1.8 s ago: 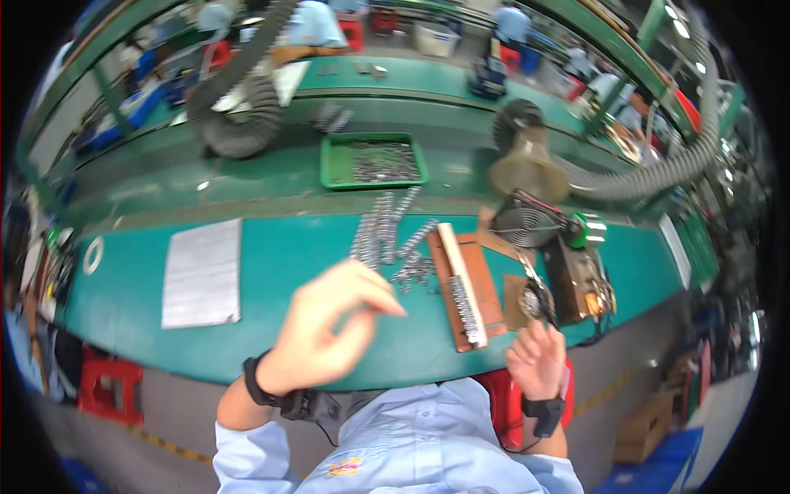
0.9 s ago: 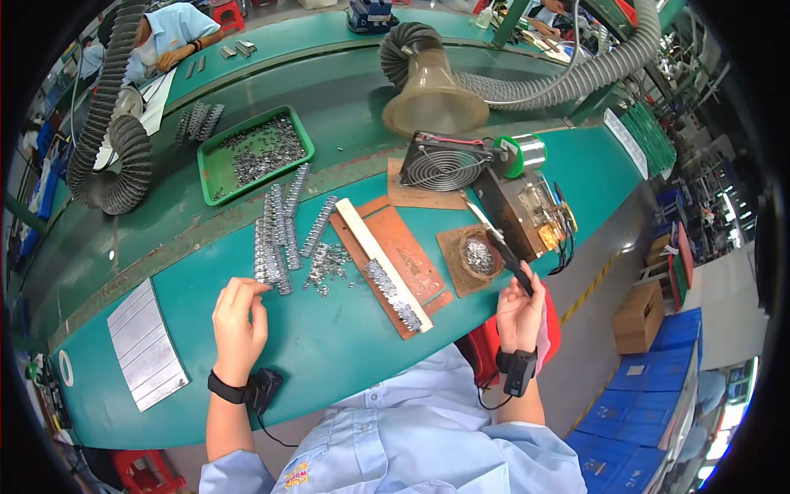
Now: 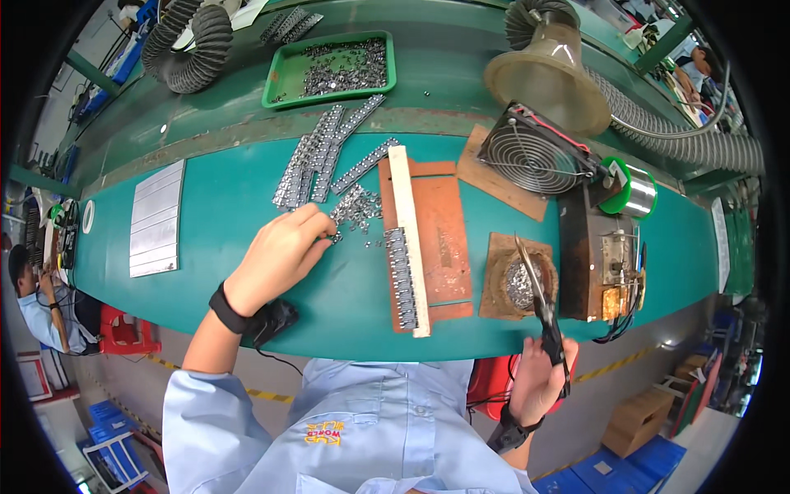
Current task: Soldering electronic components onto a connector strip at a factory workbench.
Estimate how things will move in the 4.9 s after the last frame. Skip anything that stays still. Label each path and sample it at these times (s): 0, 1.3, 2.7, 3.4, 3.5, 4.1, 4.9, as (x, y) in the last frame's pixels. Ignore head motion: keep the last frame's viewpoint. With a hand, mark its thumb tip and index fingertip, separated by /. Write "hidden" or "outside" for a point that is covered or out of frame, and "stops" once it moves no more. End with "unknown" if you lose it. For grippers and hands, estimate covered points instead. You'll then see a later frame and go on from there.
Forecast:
black-handled soldering iron: (547, 321) (493, 303) (488, 301) stops
small metal connector: (334, 236) (375, 270) (388, 264) stops
left hand: (321, 245)/(324, 233) (365, 275)/(373, 268) (376, 261)/(386, 265) (379, 257)/(383, 260) (379, 256)/(383, 260) (379, 256)/(382, 268) (379, 259)/(381, 267)
right hand: (562, 372)/(567, 340) (508, 350)/(516, 324) (505, 346)/(513, 322) stops

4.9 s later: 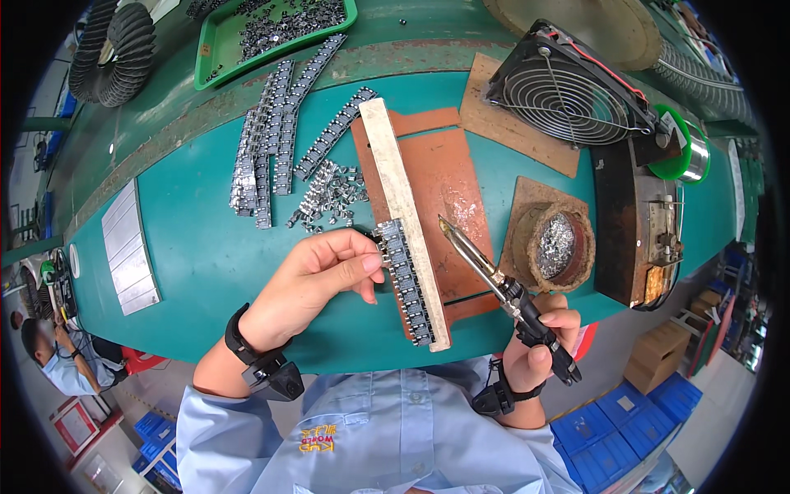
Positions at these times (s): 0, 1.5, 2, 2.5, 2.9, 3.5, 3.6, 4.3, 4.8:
black-handled soldering iron: (518, 303) (487, 333) (481, 332) (481, 332) (481, 332) (476, 336) (474, 337) (562, 313) (529, 306)
left hand: (373, 259)/(379, 266) (382, 259)/(386, 268) (383, 259)/(389, 267) (384, 257)/(389, 269) (383, 257)/(390, 268) (384, 259)/(390, 267) (384, 259)/(390, 267) (383, 258)/(387, 267) (332, 381)/(323, 370)
right hand: (538, 357)/(543, 318) (479, 374)/(506, 338) (471, 370)/(500, 337) unknown

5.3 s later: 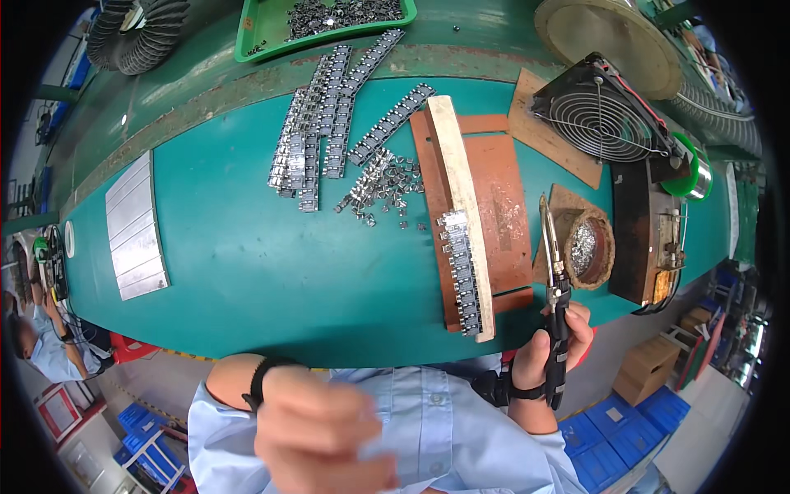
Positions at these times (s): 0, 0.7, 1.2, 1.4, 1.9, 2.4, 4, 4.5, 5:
black-handled soldering iron: (558, 303) (557, 301) (555, 301) (555, 301) (551, 298) (551, 300) (519, 336) stops
small metal connector: hidden hidden (417, 265) (436, 264) (440, 263) (439, 263) (446, 262) hidden hidden
left hand: (405, 464)/(401, 492) (403, 270)/(412, 258) (418, 271)/(425, 253) (427, 267)/(425, 243) (434, 264)/(422, 248) (431, 264)/(431, 266) (441, 262)/(437, 275) unknown
right hand: (535, 338)/(567, 309) (536, 344)/(566, 313) (533, 342)/(565, 313) (532, 343)/(564, 315) (522, 340)/(561, 320) (528, 345)/(561, 317) (509, 377)/(538, 345) unknown

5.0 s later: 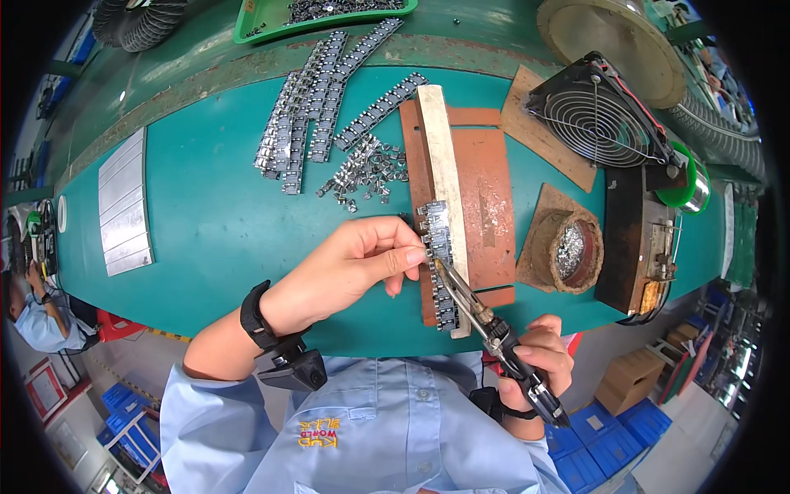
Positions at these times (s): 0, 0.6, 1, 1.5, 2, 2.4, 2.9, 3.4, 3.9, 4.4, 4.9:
black-handled soldering iron: (500, 338) (493, 340) (577, 334) (586, 312) (576, 280) (581, 285) (578, 286) (584, 291) (577, 292) (553, 317) (527, 303)
right hand: (488, 380)/(520, 350) (483, 388)/(514, 350) (541, 356)/(572, 344) (554, 333)/(586, 326) (538, 302)/(566, 297) (543, 300)/(571, 299) (540, 298)/(568, 303) (541, 301)/(572, 311) (539, 307)/(567, 309) (524, 340)/(559, 321) (500, 332)/(534, 313)

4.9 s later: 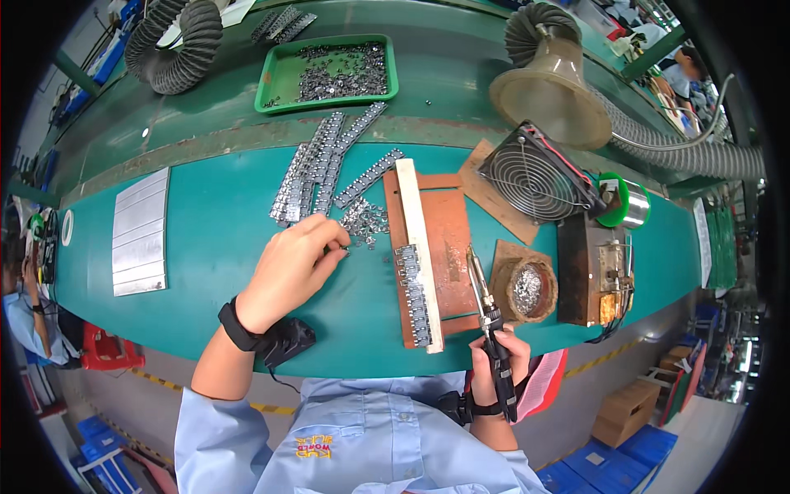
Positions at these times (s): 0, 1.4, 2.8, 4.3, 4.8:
black-handled soldering iron: (491, 325) (487, 325) (487, 326) (465, 356) (465, 358)
small metal connector: (346, 251) (385, 307) (402, 296) stops
left hand: (338, 254)/(340, 246) (379, 309)/(378, 299) (394, 297)/(383, 290) stops
right hand: (471, 352)/(499, 333) (464, 353)/(492, 336) (466, 362)/(493, 340) (459, 390)/(476, 354) (460, 393)/(477, 357)

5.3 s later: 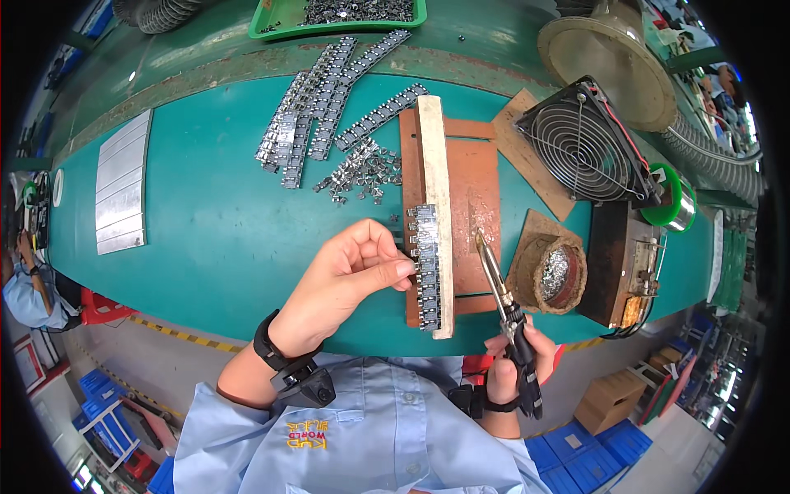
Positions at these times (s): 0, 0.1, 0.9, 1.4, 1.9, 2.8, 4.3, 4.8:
black-handled soldering iron: (512, 322) (513, 314) (516, 312) (519, 313) (517, 309) (516, 310) (482, 353) (486, 356)
brown solder waste cup on a square base: (551, 272) (551, 272) (572, 272) stops
small metal connector: hidden hidden (338, 203) (364, 240) (384, 279) (409, 278) (417, 279) (417, 277)
left hand: (407, 265)/(394, 257) (405, 264)/(393, 258) (328, 213)/(333, 203) (354, 245)/(355, 237) (375, 281)/(383, 274) (401, 279)/(391, 268) (410, 278)/(396, 264) (411, 276)/(401, 260)
right hand: (489, 373)/(526, 329) (501, 363)/(529, 318) (488, 347)/(522, 315) (504, 350)/(528, 309) (501, 349)/(530, 308) (489, 352)/(523, 318) (480, 406)/(499, 354) (480, 396)/(500, 356)

